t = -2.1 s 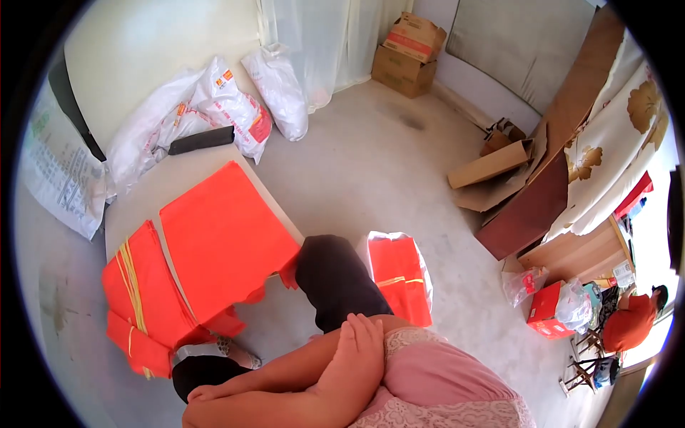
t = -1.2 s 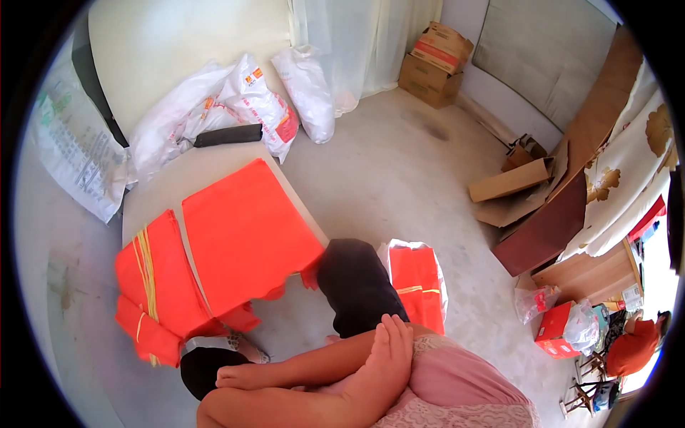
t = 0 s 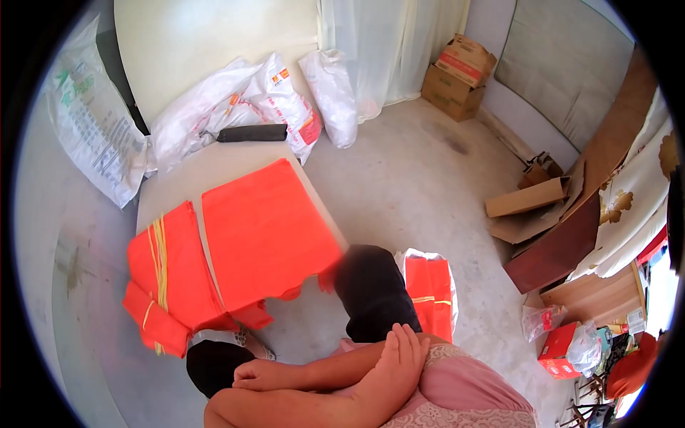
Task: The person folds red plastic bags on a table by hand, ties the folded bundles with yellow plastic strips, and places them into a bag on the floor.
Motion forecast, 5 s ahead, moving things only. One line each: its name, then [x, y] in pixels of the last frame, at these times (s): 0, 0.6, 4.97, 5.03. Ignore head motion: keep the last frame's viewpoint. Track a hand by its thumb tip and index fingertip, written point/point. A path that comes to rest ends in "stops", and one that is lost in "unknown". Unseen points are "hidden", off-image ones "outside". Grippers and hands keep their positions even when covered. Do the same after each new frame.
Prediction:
right hand: [233, 387]/[243, 392] [240, 392]/[247, 394] [251, 409]/[243, 406] [254, 409]/[244, 406]

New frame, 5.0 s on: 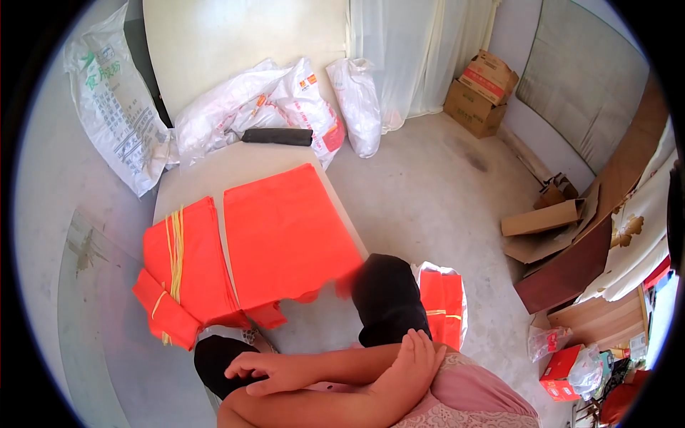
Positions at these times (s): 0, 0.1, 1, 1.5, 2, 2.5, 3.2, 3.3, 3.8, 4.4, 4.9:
right hand: [264, 406]/[254, 403] [267, 406]/[256, 403] [276, 391]/[263, 399] [314, 250]/[312, 224] [301, 244]/[301, 222] [298, 245]/[295, 223] [314, 284]/[291, 275] [315, 284]/[293, 281] [314, 294]/[299, 291] [313, 290]/[313, 288] [310, 275]/[309, 274]

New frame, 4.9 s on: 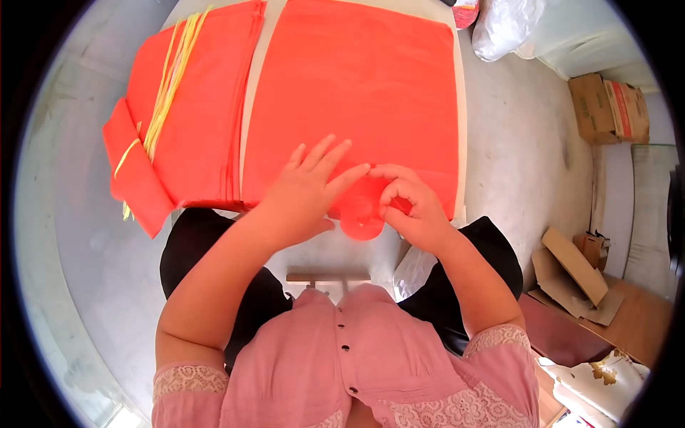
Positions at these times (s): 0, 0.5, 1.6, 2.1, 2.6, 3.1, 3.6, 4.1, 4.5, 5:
left hand: [328, 213]/[359, 166] [342, 211]/[349, 204] [316, 156]/[325, 112] [272, 131]/[268, 98] [242, 161]/[241, 144] [257, 228]/[262, 184] [262, 215]/[275, 196] [270, 215]/[284, 193] [271, 194]/[275, 182] [276, 176]/[265, 173]
right hand: [384, 210]/[385, 209] [375, 228]/[378, 203] [366, 228]/[362, 222] [365, 206]/[353, 195] [383, 176]/[374, 162] [380, 196]/[365, 186] [317, 258]/[290, 243] [271, 261]/[261, 268] [330, 189]/[315, 161] [365, 183]/[357, 159]

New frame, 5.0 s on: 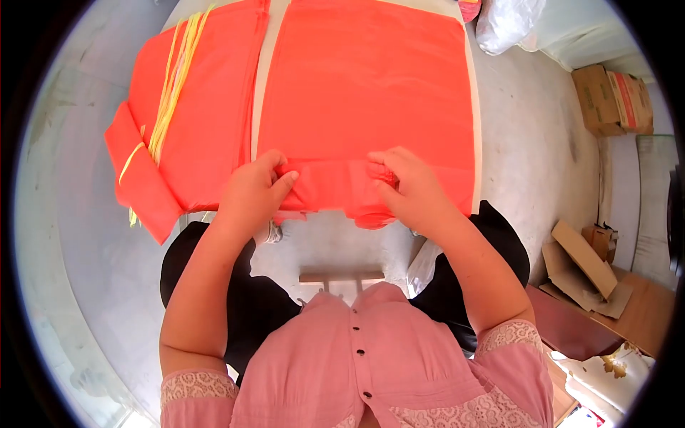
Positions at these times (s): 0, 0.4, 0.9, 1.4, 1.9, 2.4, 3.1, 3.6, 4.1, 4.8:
red plastic bag: [369, 105] [373, 104] [372, 109] [374, 113] [374, 116] [380, 113] [390, 108] [385, 114] [380, 102] [379, 102]
left hand: [291, 176]/[279, 173] [291, 176]/[278, 168] [349, 226]/[372, 194] [344, 219]/[380, 194] [347, 219]/[382, 197] [353, 206]/[381, 187] [358, 201]/[377, 176] [352, 208]/[387, 196] [355, 210]/[378, 200] [354, 216]/[370, 206]
right hand: [383, 182]/[374, 157] [385, 178]/[377, 159] [382, 178]/[377, 162] [396, 216]/[387, 209] [391, 227]/[390, 225] [463, 204]/[461, 186] [481, 182]/[492, 165] [470, 258]/[485, 225] [400, 171]/[389, 164] [394, 176]/[383, 157]

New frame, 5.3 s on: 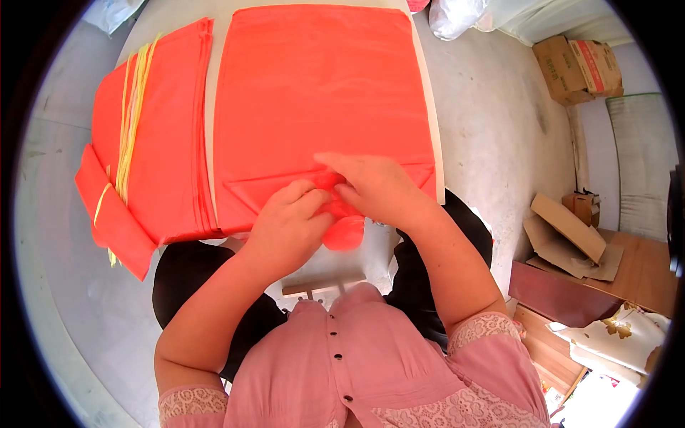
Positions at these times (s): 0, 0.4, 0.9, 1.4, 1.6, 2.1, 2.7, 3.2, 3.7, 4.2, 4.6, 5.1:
red plastic bag: [325, 109] [327, 110] [327, 109] [324, 108] [325, 107] [325, 106] [324, 98] [321, 95] [325, 90] [331, 90] [333, 111] [333, 112]
left hand: [316, 227]/[327, 217] [326, 219]/[324, 204] [328, 199]/[318, 192] [323, 191]/[317, 187] [322, 194]/[319, 185] [301, 214]/[319, 180] [256, 195]/[261, 177] [257, 146]/[242, 155] [252, 145]/[240, 143] [239, 146]/[234, 143] [252, 178]/[241, 172] [271, 179]/[252, 167]
right hand: [344, 185]/[322, 159] [343, 180]/[320, 159] [345, 171]/[327, 154] [356, 217]/[344, 208] [366, 212]/[345, 193] [366, 202]/[347, 184] [375, 181]/[358, 170] [374, 134]/[369, 123] [411, 152]/[406, 143] [411, 143]/[412, 137] [415, 168]/[416, 162] [359, 175]/[354, 142]

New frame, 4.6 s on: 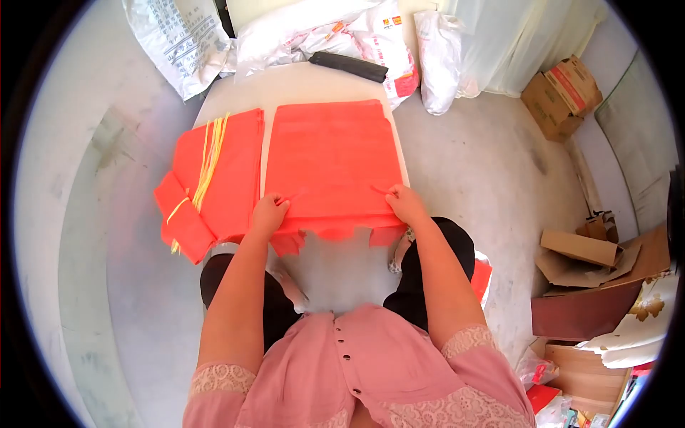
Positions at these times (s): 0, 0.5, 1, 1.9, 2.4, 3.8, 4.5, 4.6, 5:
left hand: [287, 202]/[281, 200] [298, 200]/[288, 196] [299, 202]/[294, 196] [295, 199]/[286, 188] [283, 213]/[294, 195] [281, 175]/[279, 165] [269, 169]/[273, 168] [271, 173]/[273, 171] [280, 184]/[279, 174]
right hand: [389, 196]/[391, 194] [347, 196]/[343, 177] [327, 189]/[332, 183] [341, 195]/[341, 181] [387, 209]/[369, 190] [391, 169]/[394, 165] [396, 176]/[393, 168] stops

